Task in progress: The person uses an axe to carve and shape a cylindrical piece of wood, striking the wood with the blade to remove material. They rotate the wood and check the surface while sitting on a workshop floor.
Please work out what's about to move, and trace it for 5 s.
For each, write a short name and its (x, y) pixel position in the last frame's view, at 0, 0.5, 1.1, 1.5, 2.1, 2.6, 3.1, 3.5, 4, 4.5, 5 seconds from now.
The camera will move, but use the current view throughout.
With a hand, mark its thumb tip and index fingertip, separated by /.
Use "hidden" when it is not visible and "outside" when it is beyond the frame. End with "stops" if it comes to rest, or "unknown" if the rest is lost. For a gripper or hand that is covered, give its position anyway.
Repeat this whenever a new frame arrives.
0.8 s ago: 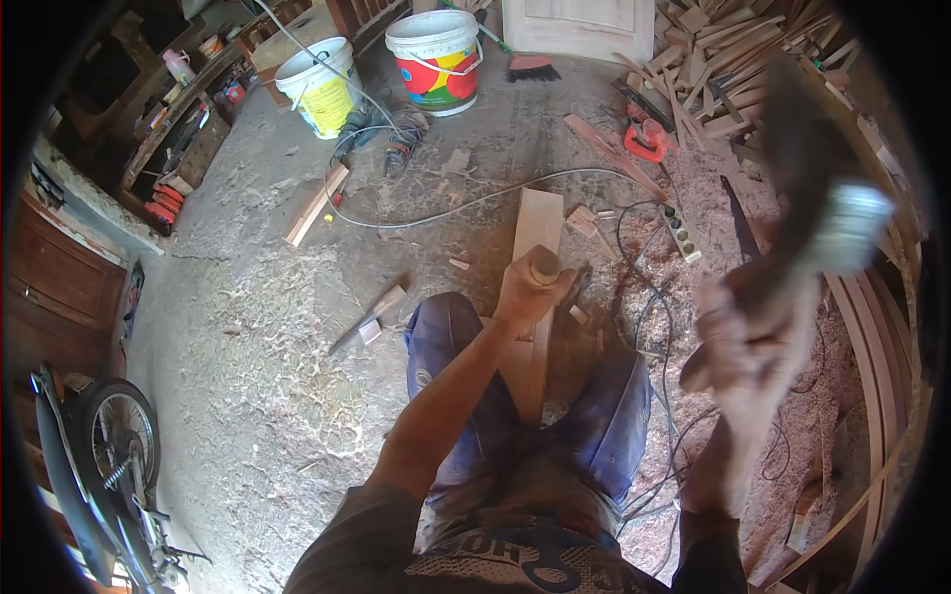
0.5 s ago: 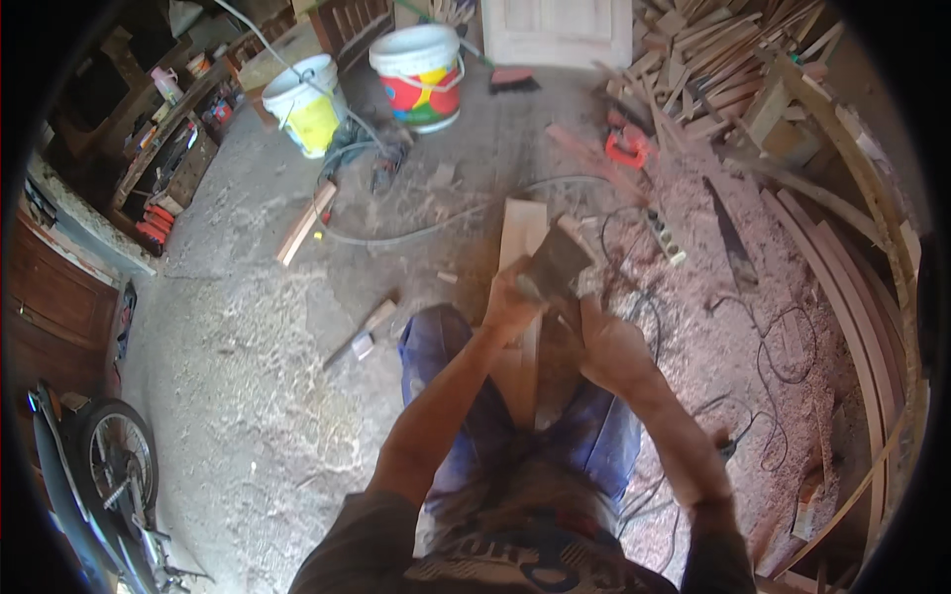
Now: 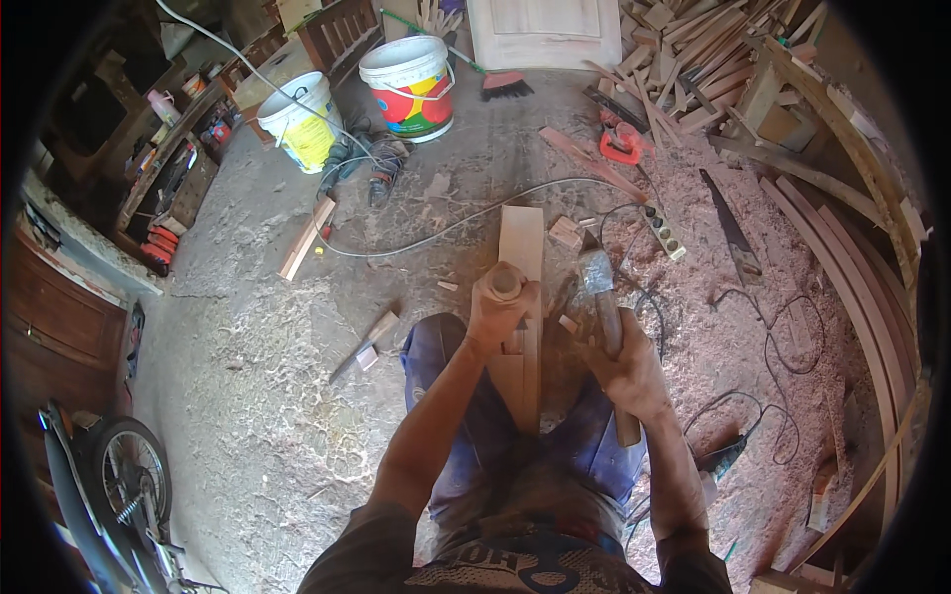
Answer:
axe with wooden handle: (606, 309) (805, 239) (600, 311) (623, 282) (583, 308) (624, 360) (606, 377) (618, 383) (613, 377) (591, 306) (603, 373)
chisel with round wooden handle: (504, 287) (532, 285) (513, 282) (531, 281) (491, 274) (589, 341) (576, 369) (587, 370) (583, 363) (538, 265) (480, 277)
long pale wooden plank: (520, 324) (520, 324) (520, 324) (520, 324) (520, 324) (520, 324) (515, 320) (522, 314) (521, 309) (493, 308) (493, 308)
left hand: (534, 285)/(523, 286) (559, 286)/(546, 285) (541, 280)/(530, 282) (564, 280)/(551, 280) (534, 265)/(523, 268) (514, 293)/(498, 288) (533, 344)/(526, 341) (553, 346)/(539, 360) (520, 311)/(519, 315) (546, 286)/(548, 253) (513, 283)/(496, 268)
right hand: (592, 347)/(606, 321) (686, 250)/(727, 212) (593, 347)/(608, 317) (617, 326)/(635, 288) (590, 340)/(604, 311) (611, 384)/(629, 369) (602, 404)/(616, 395) (611, 404)/(625, 393) (607, 396)/(620, 380) (567, 332)/(573, 309) (578, 406)/(590, 387)

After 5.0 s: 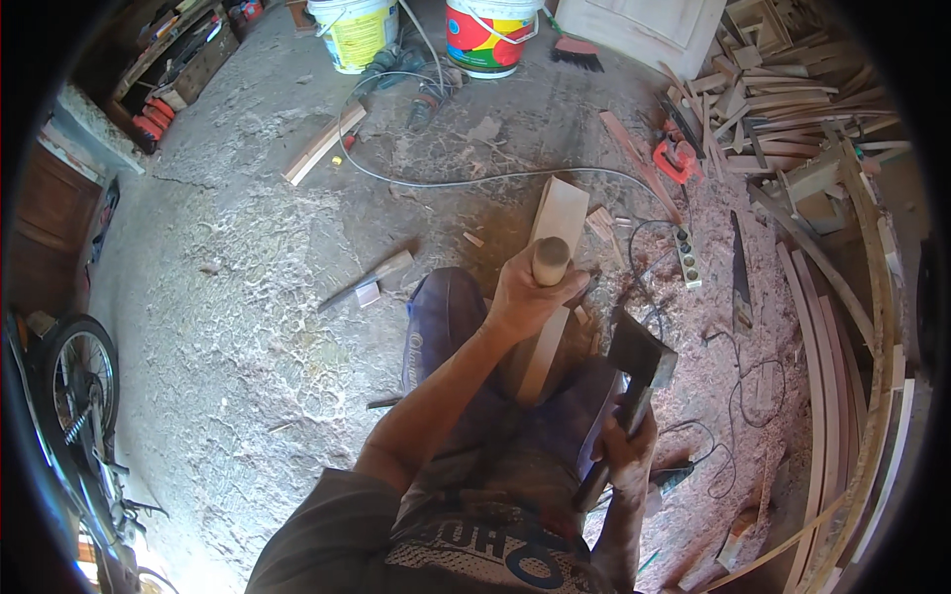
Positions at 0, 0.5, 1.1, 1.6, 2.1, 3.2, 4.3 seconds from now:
axe with wooden handle: (635, 394) (637, 402) (635, 398) (635, 376) (644, 354) (630, 293) (647, 315)
chisel with round wooden handle: (550, 264) (555, 285) (551, 282) (547, 269) (545, 274) (569, 290) (549, 268)
left hand: (583, 284)/(569, 261) (584, 300)/(571, 295) (581, 295)/(568, 292) (576, 283)/(563, 280) (576, 291)/(564, 286) (605, 302)/(600, 277) (578, 280)/(566, 278)
right hand: (605, 418)/(617, 401) (603, 429)/(619, 412) (604, 426)/(618, 408) (613, 400)/(619, 389) (612, 383)/(634, 351) (648, 328)/(656, 293) (644, 339)/(654, 298)

